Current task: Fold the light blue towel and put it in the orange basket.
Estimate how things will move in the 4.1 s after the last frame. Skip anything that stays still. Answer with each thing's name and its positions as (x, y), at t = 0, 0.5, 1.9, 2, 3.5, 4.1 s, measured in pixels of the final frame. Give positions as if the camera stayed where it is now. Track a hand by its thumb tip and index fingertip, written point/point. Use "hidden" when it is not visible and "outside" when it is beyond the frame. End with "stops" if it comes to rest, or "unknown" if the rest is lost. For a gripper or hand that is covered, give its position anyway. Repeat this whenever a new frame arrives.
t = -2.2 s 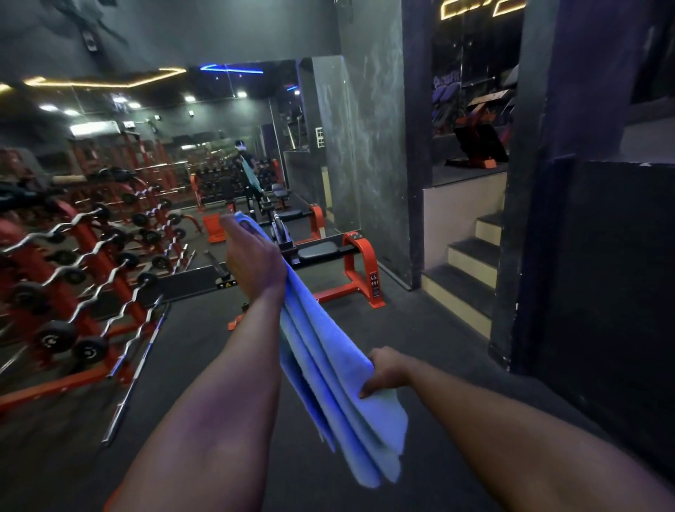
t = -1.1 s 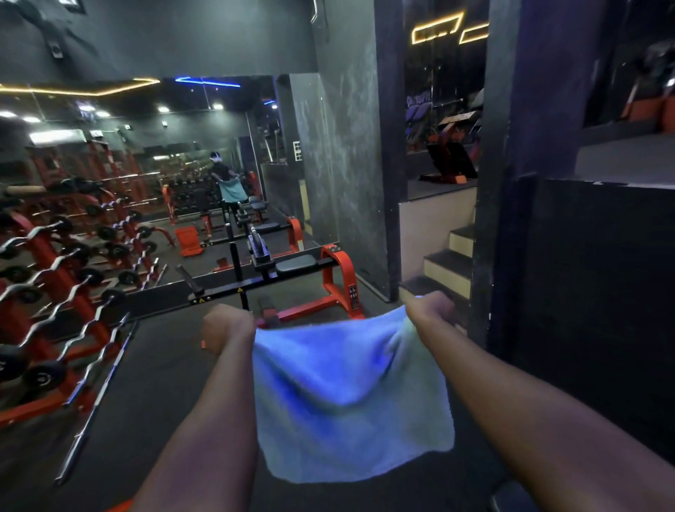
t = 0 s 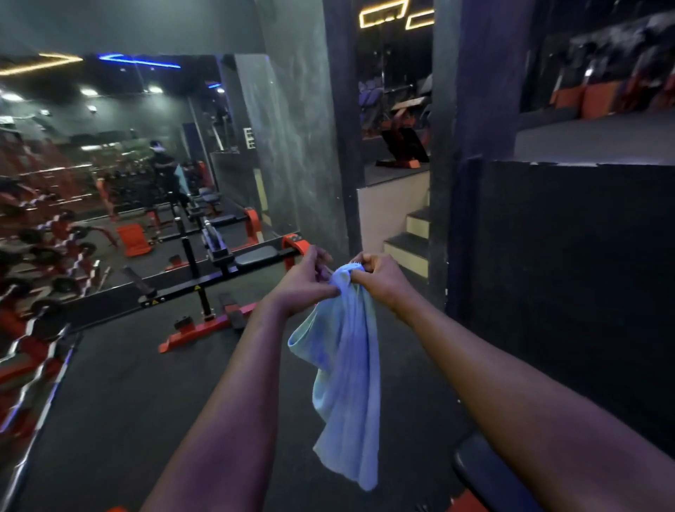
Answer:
light blue towel: (343, 369) (457, 400) (534, 477) (532, 476) outside outside
left hand: (338, 294)/(330, 266) (416, 329)/(413, 329) (506, 467)/(483, 462) (502, 460)/(486, 460) outside outside
right hand: (348, 276)/(348, 276) (526, 325)/(520, 324) (555, 493)/(594, 508) (549, 486)/(571, 499) outside outside

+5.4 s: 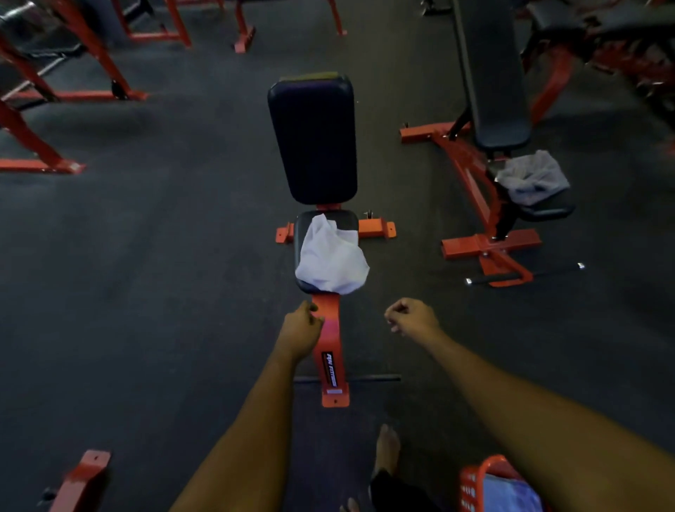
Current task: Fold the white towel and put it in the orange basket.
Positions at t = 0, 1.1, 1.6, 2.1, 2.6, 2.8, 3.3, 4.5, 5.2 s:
white towel: (331, 257) (332, 249) (331, 193) (355, 159) (339, 211) (350, 189) (400, 186) outside outside
left hand: (320, 318)/(316, 313) (327, 221)/(325, 217) (302, 179)/(303, 177) (254, 125)/(251, 132) (305, 107)/(291, 110) (335, 89)/(331, 87) (349, 141)/(368, 123) outside outside
right hand: (387, 318)/(387, 319) (337, 215)/(340, 211) (370, 98)/(379, 102) (443, 76)/(443, 84) (374, 109)/(377, 121) (344, 114)/(344, 109) (418, 111)/(416, 95) outside outside

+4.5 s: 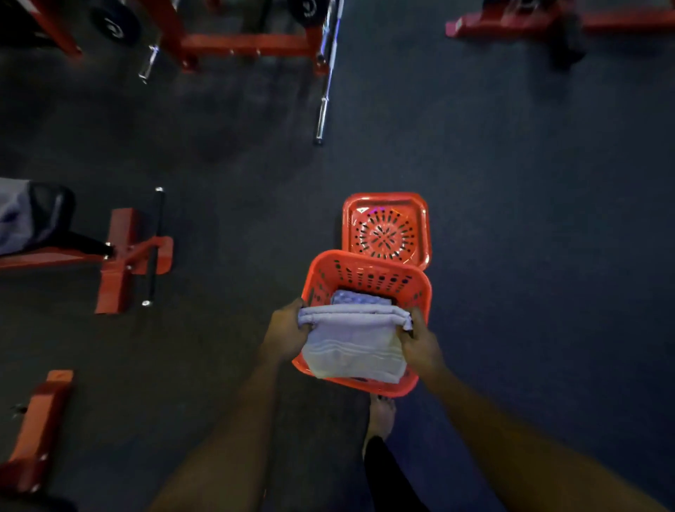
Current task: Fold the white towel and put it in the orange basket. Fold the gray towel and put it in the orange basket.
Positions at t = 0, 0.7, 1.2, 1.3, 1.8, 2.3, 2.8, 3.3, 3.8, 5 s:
white towel: (355, 342) (334, 313) stops
gray towel: (14, 214) (14, 214) (14, 214) (14, 214) (14, 214) outside outside outside outside outside
left hand: (311, 325)/(308, 321) (211, 264)/(201, 249) outside outside outside outside outside outside outside outside
right hand: (400, 322)/(399, 317) (297, 260)/(297, 258) (52, 222)/(39, 226) (2, 217)/outside outside outside outside outside outside outside

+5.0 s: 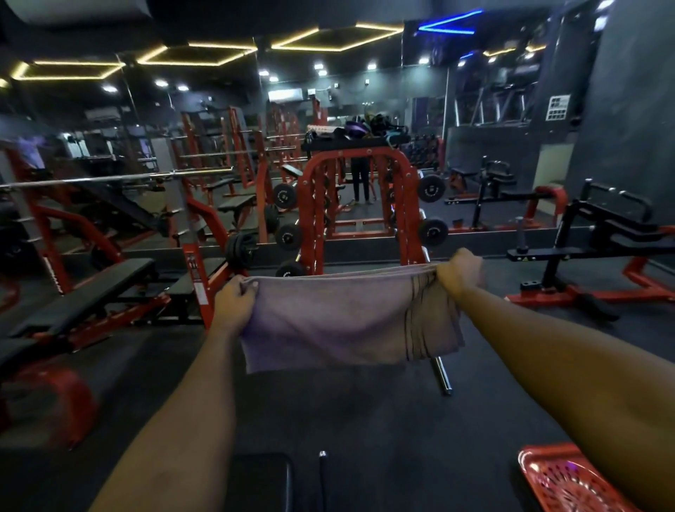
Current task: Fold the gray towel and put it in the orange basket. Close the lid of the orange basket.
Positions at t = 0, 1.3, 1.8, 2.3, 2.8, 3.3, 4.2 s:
gray towel: (350, 319) (476, 357) (616, 446) outside outside outside outside
left hand: (253, 285)/(254, 289) (456, 318)/(449, 309) (617, 375)/(609, 364) outside outside outside (567, 406)/(566, 407)
right hand: (442, 266)/(447, 267) (552, 325)/(537, 312) outside outside outside outside (577, 445)/(580, 444)

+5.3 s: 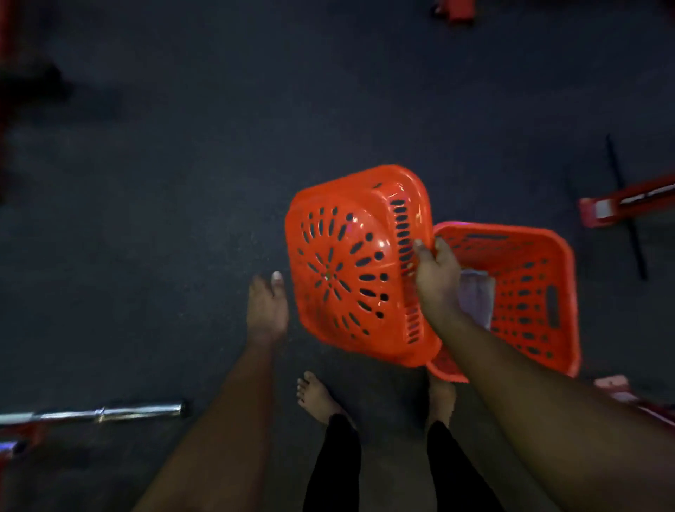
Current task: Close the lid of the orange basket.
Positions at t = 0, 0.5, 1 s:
orange perforated basket lid: (353, 269) (489, 302) (498, 301)
left hand: (275, 274)/(261, 274) (460, 293)/(417, 284) (483, 297)/(430, 283)
right hand: (420, 241)/(419, 243) (601, 283)/(588, 287) (558, 308)/(576, 289)

